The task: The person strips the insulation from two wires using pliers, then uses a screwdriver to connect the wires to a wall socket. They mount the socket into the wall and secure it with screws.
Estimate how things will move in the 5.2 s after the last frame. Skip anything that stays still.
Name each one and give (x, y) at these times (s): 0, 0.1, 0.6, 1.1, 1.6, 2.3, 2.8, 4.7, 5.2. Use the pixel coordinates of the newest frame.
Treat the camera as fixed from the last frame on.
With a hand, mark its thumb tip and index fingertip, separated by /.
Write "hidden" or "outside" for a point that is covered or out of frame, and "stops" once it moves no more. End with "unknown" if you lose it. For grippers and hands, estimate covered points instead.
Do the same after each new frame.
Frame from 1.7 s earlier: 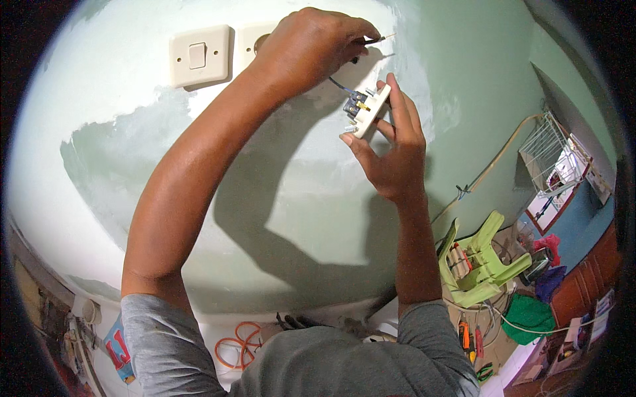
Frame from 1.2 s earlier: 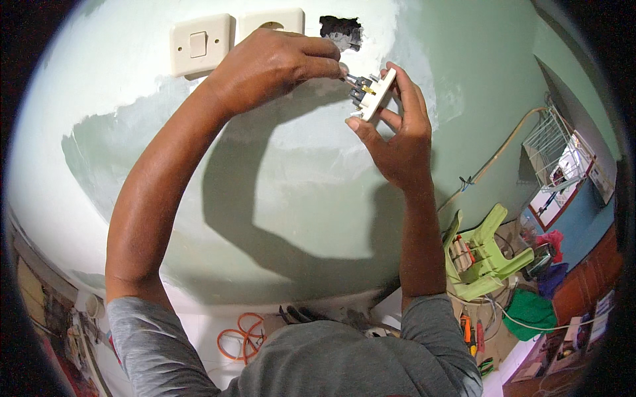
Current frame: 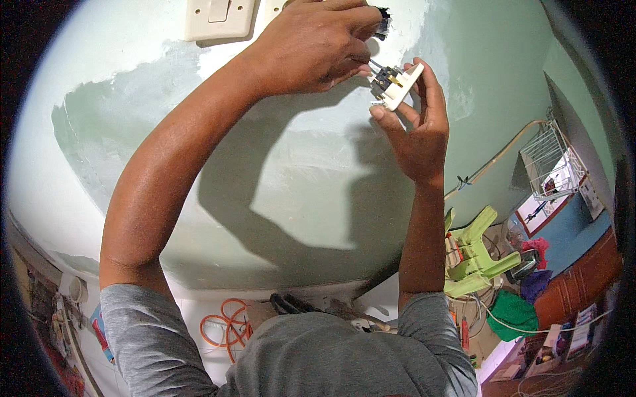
left hand: (367, 73)/(353, 55) (368, 73)/(355, 55) (359, 73)/(345, 57) (365, 73)/(347, 57) (366, 71)/(350, 56) (364, 71)/(350, 59) (366, 75)/(359, 65) (388, 99)/(384, 62) unknown
right hand: (374, 109)/(416, 63) (375, 108)/(418, 63) (373, 110)/(418, 65) (370, 113)/(418, 66) (374, 112)/(421, 67) (364, 112)/(417, 66) (359, 106)/(418, 67) (370, 117)/(424, 78) (336, 279)/(344, 257)

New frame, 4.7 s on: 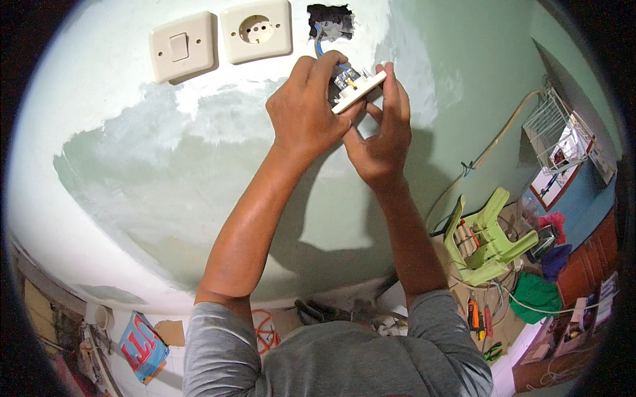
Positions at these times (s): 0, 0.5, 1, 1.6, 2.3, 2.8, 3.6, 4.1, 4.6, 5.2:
black and yellow screwdriver: (481, 325) (481, 325) (475, 306) (474, 269) (412, 76) (394, 76) (362, 69) (372, 64) (353, 63) (326, 64)
right hand: (343, 119)/(386, 68) (340, 284)/(345, 261) (475, 309)/(480, 297) (520, 292)/(523, 287) (472, 108)/(452, 62) (458, 103)/(420, 64) (419, 82)/(379, 39) (412, 55)/(401, 28) (394, 66)/(384, 38) (347, 63)/(343, 32)

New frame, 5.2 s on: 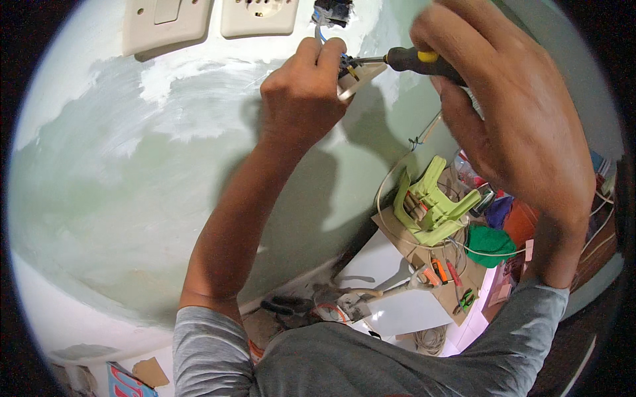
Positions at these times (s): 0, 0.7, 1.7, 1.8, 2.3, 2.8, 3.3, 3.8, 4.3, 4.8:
black and yellow screwdriver: (399, 59) (403, 61) (404, 61) (393, 62) (402, 69) (400, 87) (401, 77) (397, 77) (395, 76) (390, 69)
right hand: (432, 67)/(436, 41) (441, 82)/(433, 40) (434, 75)/(428, 54) (435, 76)/(427, 55) (449, 90)/(433, 68) (434, 108)/(417, 85) (442, 106)/(430, 80) (430, 105)/(411, 78) (428, 87)/(420, 65) (424, 83)/(416, 62)

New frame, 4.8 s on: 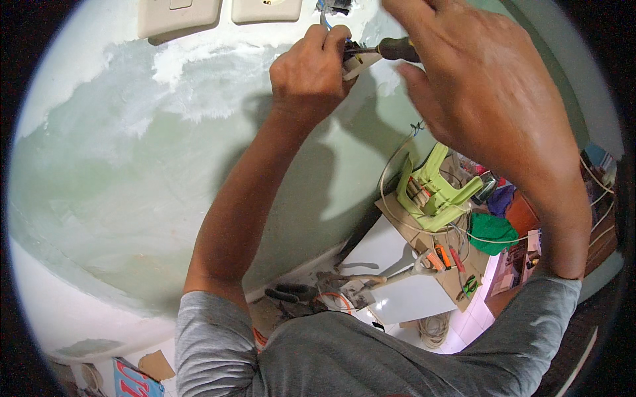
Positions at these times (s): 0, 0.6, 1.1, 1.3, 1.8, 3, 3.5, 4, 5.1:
cream wall socket: (360, 63) (368, 60) (363, 61) (369, 59) (362, 63) (367, 60) (317, 43) (297, 37) (348, 59)
black and yellow screwdriver: (391, 49) (384, 41) (366, 55) (386, 60) hidden (401, 67) (507, 178) (447, 258) (457, 258)
left hand: (356, 65)/(347, 36) (357, 67)/(351, 35) (351, 65)/(341, 36) (363, 51)/(350, 36) (352, 48)/(348, 30) (359, 53)/(352, 35) (328, 55)/(315, 21) (321, 56)/(292, 18) (313, 59)/(319, 12)
right hand: (423, 62)/(415, 43) (425, 68)/(420, 46) (415, 68)/(412, 48) (435, 70)/(435, 52) (435, 58)/(440, 58) (446, 52)/(444, 49) (504, 180)/(502, 171) (446, 259)/(450, 253) (325, 86)/(384, 34)

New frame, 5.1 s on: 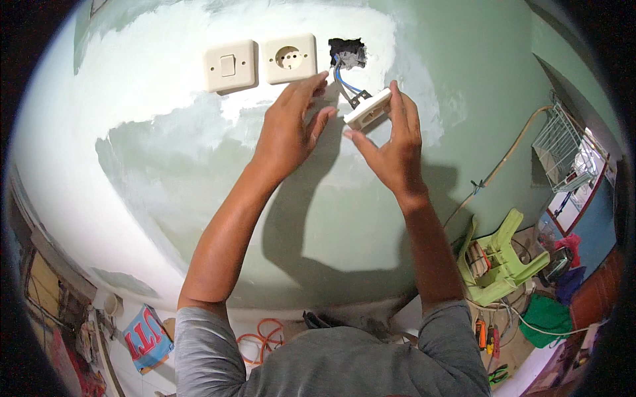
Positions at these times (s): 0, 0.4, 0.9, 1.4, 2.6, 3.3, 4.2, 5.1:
cream wall socket: (369, 109) (362, 80) (359, 83) (371, 106) (384, 77) (379, 82) (375, 71) (362, 77)
gray electrical wire: (342, 90) (342, 90) (342, 90) (342, 90) (353, 46) (361, 53) (350, 46) (350, 46)
blue electrical wire: (345, 83) (345, 83) (345, 83) (345, 83) (363, 44) (368, 54) (358, 47) (358, 47)
left hand: (331, 110)/(327, 72) (316, 83)/(325, 79) (336, 80)/(328, 86) (320, 110)/(314, 99) (338, 81)/(349, 50) (354, 49)/(363, 42) (336, 80)/(331, 55) (341, 89)/(330, 71)
right hand: (354, 133)/(397, 81) (341, 110)/(394, 60) (347, 112)/(388, 56) (365, 134)/(362, 91) (383, 73)/(401, 57) (393, 73)/(382, 80) (382, 70)/(393, 60) (371, 87)/(378, 79)

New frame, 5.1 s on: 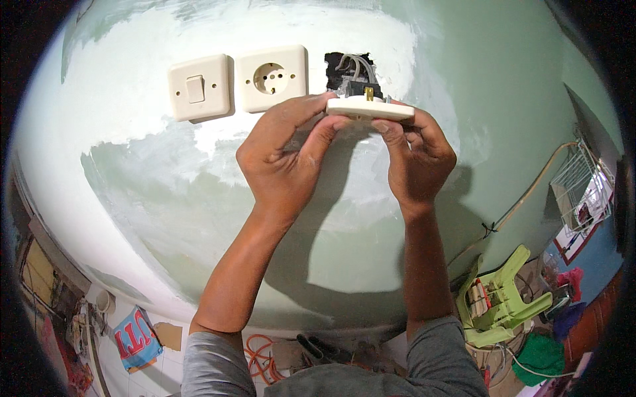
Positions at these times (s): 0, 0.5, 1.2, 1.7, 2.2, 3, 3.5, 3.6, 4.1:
cream wall socket: (369, 105) (363, 104) (362, 91) (363, 86) (357, 83) (358, 83) (368, 83) (370, 81) (363, 80)
left hand: (339, 122)/(325, 97) (336, 114)/(322, 101) (338, 92)/(321, 79) (338, 84)/(320, 76) (332, 89)/(315, 73) (341, 82)/(326, 68) (348, 87)/(326, 73) (348, 85)/(327, 70) (339, 87)/(313, 70)
right hand: (379, 119)/(388, 108) (372, 116)/(385, 117) (380, 88)/(389, 92) (387, 83)/(388, 86) (379, 83)/(386, 92) (379, 79)/(386, 89) (388, 78)/(393, 92) (388, 77)/(395, 92) (380, 76)/(390, 95)

